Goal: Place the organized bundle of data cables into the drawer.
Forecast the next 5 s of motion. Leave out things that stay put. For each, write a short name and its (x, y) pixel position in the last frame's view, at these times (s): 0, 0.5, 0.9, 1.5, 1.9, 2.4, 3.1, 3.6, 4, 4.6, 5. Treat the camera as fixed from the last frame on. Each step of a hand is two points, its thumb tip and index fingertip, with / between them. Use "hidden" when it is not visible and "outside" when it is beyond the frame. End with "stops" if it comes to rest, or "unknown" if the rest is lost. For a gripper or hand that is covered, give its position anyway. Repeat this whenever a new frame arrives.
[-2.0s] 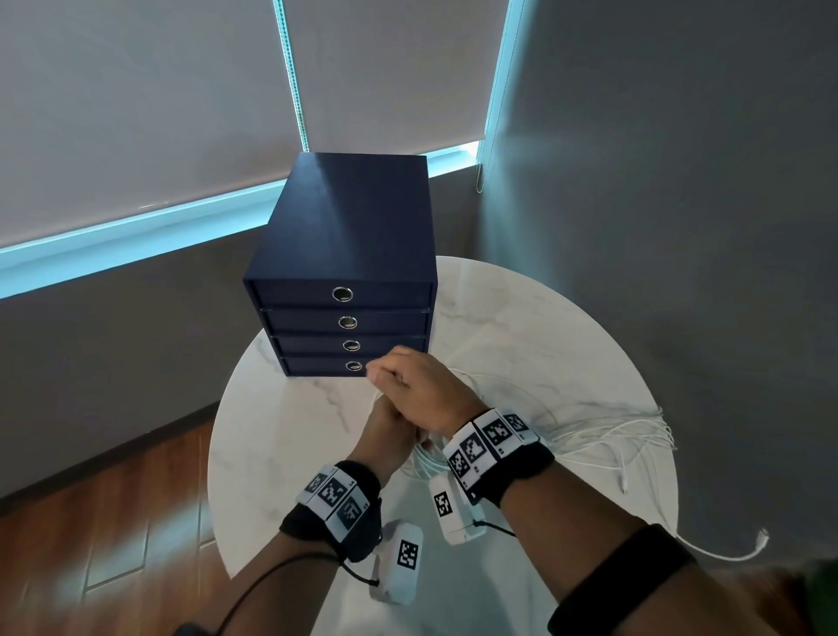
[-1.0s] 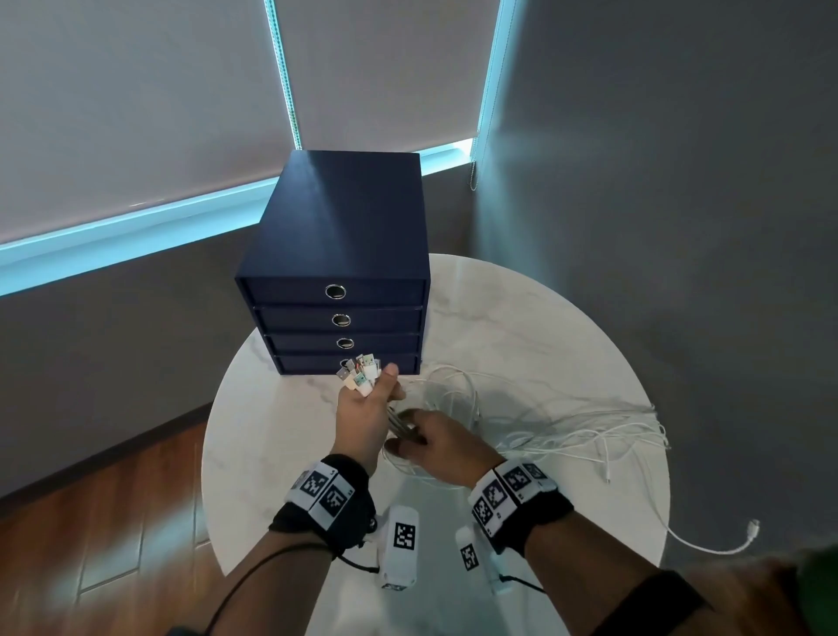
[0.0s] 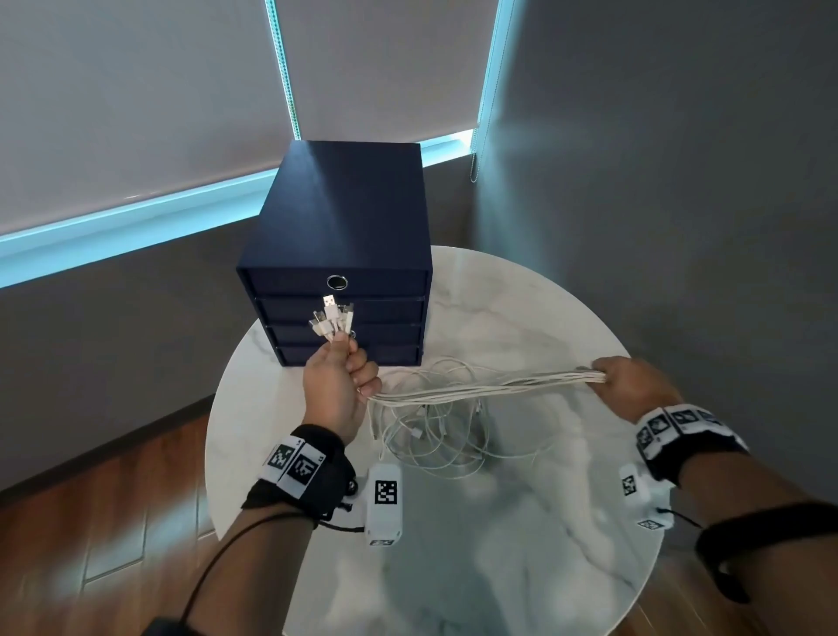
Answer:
bundle of white data cables: (471, 389) (466, 462) (431, 468) (410, 471) (418, 436) (441, 440) (439, 437) (449, 449) (449, 460) (464, 454) (467, 465)
left hand: (344, 337)/(352, 351) (343, 384)/(352, 404) (340, 400)/(346, 416) (343, 406)/(343, 420) (353, 371)/(360, 383) (357, 360)/(376, 373) (390, 338)/(391, 345) (402, 356)/(400, 355) (413, 370)/(415, 370) (403, 343)/(404, 348) (422, 356)/(419, 365)
right hand: (583, 374)/(600, 390) (582, 487)/(596, 461) (401, 377)/(404, 385) (387, 394)/(388, 398) (381, 319)/(401, 342) (411, 393)/(421, 407) (413, 344)/(410, 351) (478, 303)/(472, 283) (438, 351)/(440, 371) (481, 319)/(466, 337) (531, 251)/(516, 259)

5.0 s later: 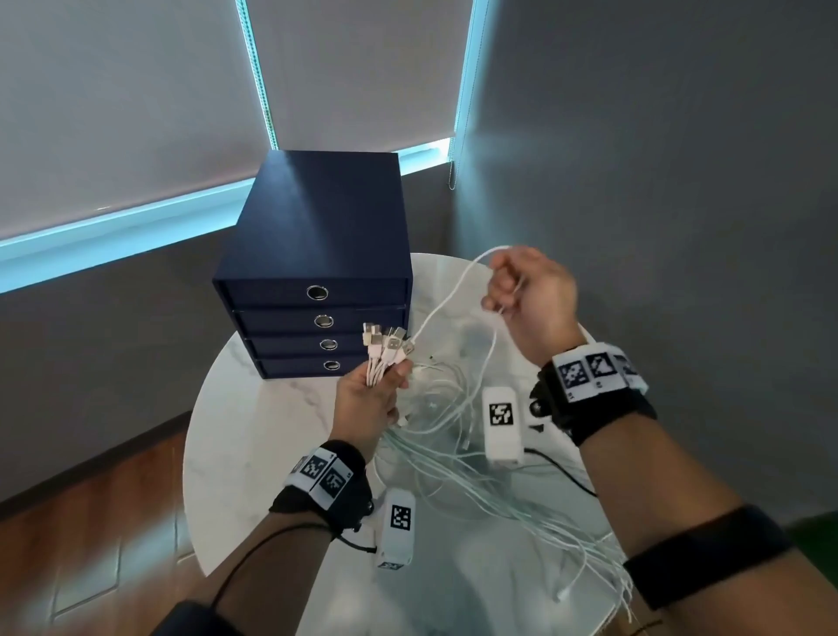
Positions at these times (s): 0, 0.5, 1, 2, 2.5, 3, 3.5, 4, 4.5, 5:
bundle of white data cables: (452, 472) (457, 476) (464, 469) (479, 441) (451, 473) (498, 467) (436, 492) (516, 455) (454, 458) (434, 463)
left hand: (404, 365)/(401, 374) (378, 369)/(383, 372) (359, 350)/(367, 377) (337, 378)/(340, 406) (345, 409)/(344, 430) (346, 430)/(346, 447) (348, 409)/(352, 432) (354, 400)/(359, 404) (358, 377)/(349, 390) (402, 375)/(401, 393)
right hand: (507, 259)/(493, 267) (607, 295)/(607, 291) (587, 388)/(610, 391) (614, 410)/(622, 422) (513, 456)/(519, 426) (396, 488)/(403, 495) (395, 415)/(392, 426) (384, 435)/(385, 446) (495, 391)/(475, 390) (460, 334)/(457, 325)

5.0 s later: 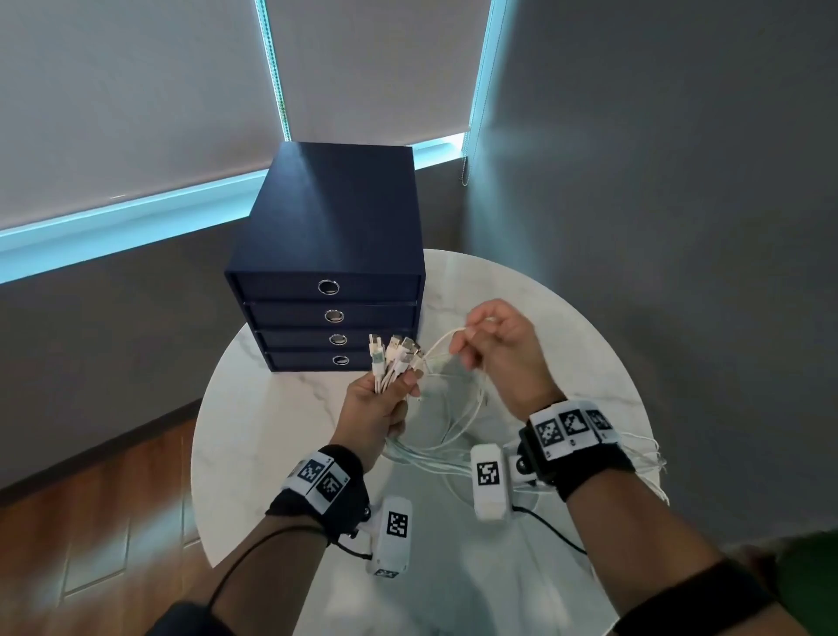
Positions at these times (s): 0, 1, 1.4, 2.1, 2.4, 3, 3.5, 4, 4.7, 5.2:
bundle of white data cables: (443, 463) (467, 472) (458, 479) (481, 458) (435, 418) (482, 431) (454, 478) (420, 496) (452, 480) (452, 484)
left hand: (412, 373)/(410, 391) (405, 392)/(404, 405) (413, 397)/(408, 411) (400, 360)/(404, 382) (333, 332)/(343, 352) (321, 362)/(324, 382) (354, 401)/(354, 423) (359, 412)/(362, 433) (382, 393)/(389, 396) (403, 391)/(401, 399)
right hand: (472, 333)/(470, 324) (556, 327)/(544, 301) (493, 349)/(479, 367) (481, 405)/(492, 379) (447, 435)/(463, 443) (648, 426)/(650, 434) (548, 483)/(557, 446) (415, 449)/(417, 443) (514, 290)/(507, 284) (475, 338)/(468, 323)

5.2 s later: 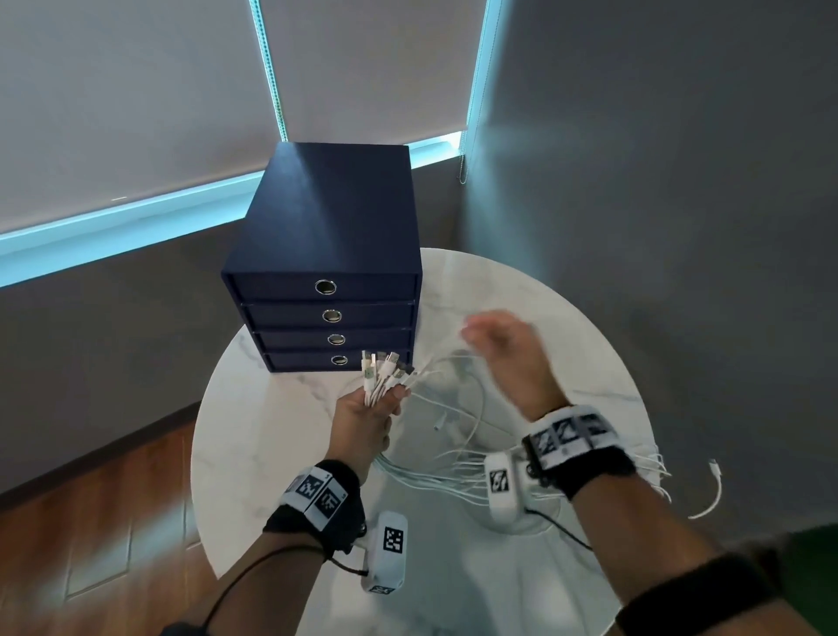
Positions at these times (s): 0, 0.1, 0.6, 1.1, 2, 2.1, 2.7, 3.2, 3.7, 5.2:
bundle of white data cables: (452, 483) (444, 480) (454, 486) (435, 474) (433, 448) (445, 447) (469, 451) (480, 453) (418, 421) (457, 508)
left hand: (401, 391)/(400, 399) (402, 389)/(399, 403) (360, 404)/(366, 406) (371, 386)/(372, 396) (334, 374)/(346, 381) (331, 371)/(345, 378) (309, 375)/(324, 381) (314, 366)/(332, 374) (349, 345)/(364, 355) (363, 413)/(370, 431)
right hand: (473, 336)/(466, 322) (418, 388)/(413, 379) (513, 305)/(509, 306) (404, 389)/(407, 401) (477, 491)/(482, 492) (493, 496)/(498, 496) (570, 426)/(572, 430) (686, 411)/(683, 418) (396, 445)/(413, 445) (463, 431)/(462, 422)

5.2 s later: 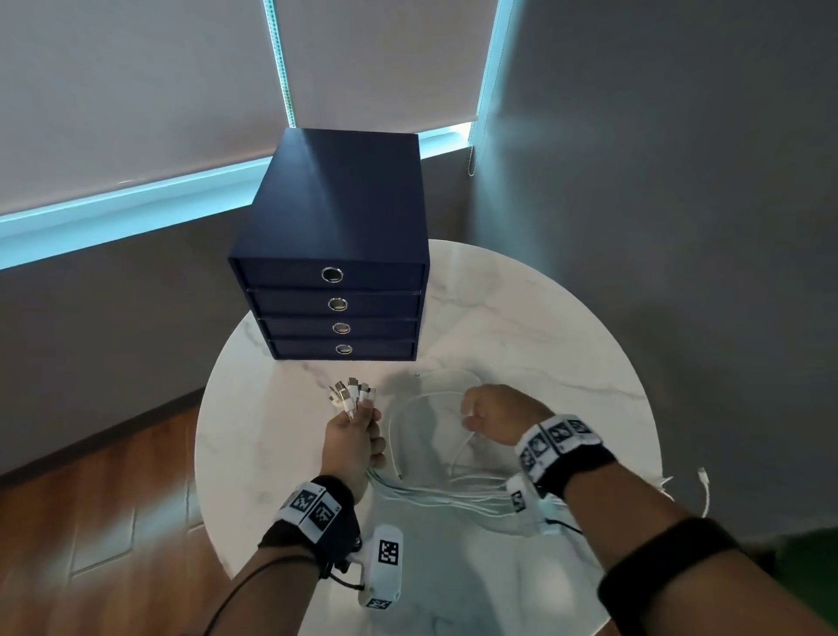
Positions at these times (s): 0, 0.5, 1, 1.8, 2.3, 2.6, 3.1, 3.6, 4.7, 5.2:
bundle of white data cables: (458, 498) (411, 506) (428, 496) (455, 465) (489, 484) (483, 476) (416, 428) (482, 429) (429, 461) (435, 470)
left hand: (367, 402)/(374, 420) (361, 415)/(368, 436) (366, 406)/(376, 426) (328, 385)/(337, 403) (320, 394)/(327, 414) (329, 379)/(339, 400) (311, 353)/(330, 366) (293, 369)/(301, 384) (422, 378)/(432, 420) (432, 378)/(439, 411)
right hand: (466, 423)/(465, 414) (401, 439)/(389, 437) (391, 427)/(394, 456) (532, 419)/(531, 427) (739, 387)/(741, 400) (663, 436)/(679, 426) (418, 448)/(434, 451) (632, 458)/(637, 465) (385, 358)/(376, 337) (409, 343)/(404, 374)

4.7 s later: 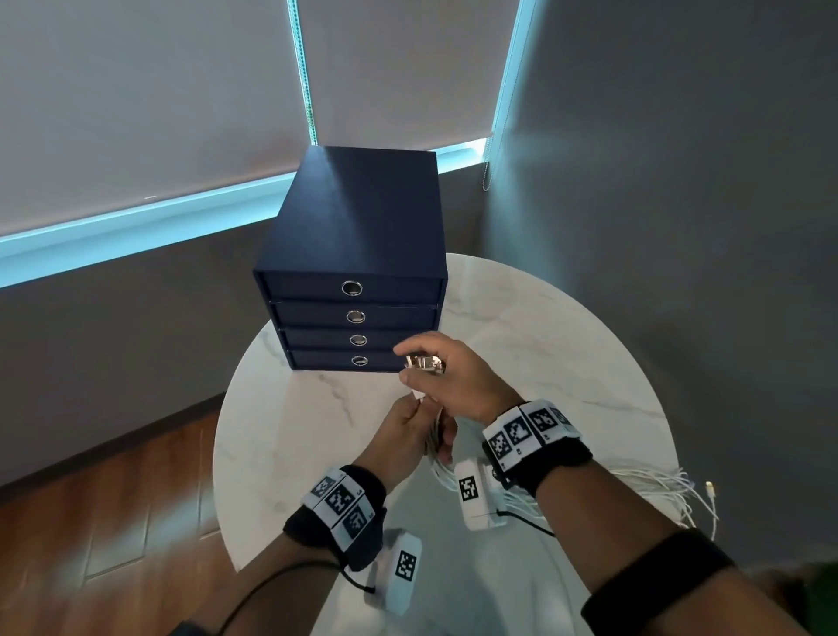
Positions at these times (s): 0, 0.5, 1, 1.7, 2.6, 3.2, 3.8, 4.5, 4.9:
bundle of white data cables: (445, 475) (451, 485) (570, 489) (566, 492) (571, 494) (568, 497) (592, 502) (490, 435) (476, 427)
left hand: (439, 391)/(448, 434) (449, 392)/(455, 425) (401, 373)/(411, 403) (413, 409)/(405, 390) (405, 387)/(417, 382) (425, 409)/(420, 408) (422, 372)/(415, 367) (478, 431)/(444, 462) (484, 461)/(462, 466)
right hand: (403, 371)/(394, 350) (426, 356)/(421, 387) (412, 446)/(425, 456) (415, 475)/(445, 493) (429, 484)/(462, 493) (414, 477)/(430, 476) (427, 478)/(449, 489) (490, 452)/(502, 461) (492, 437)/(505, 437)

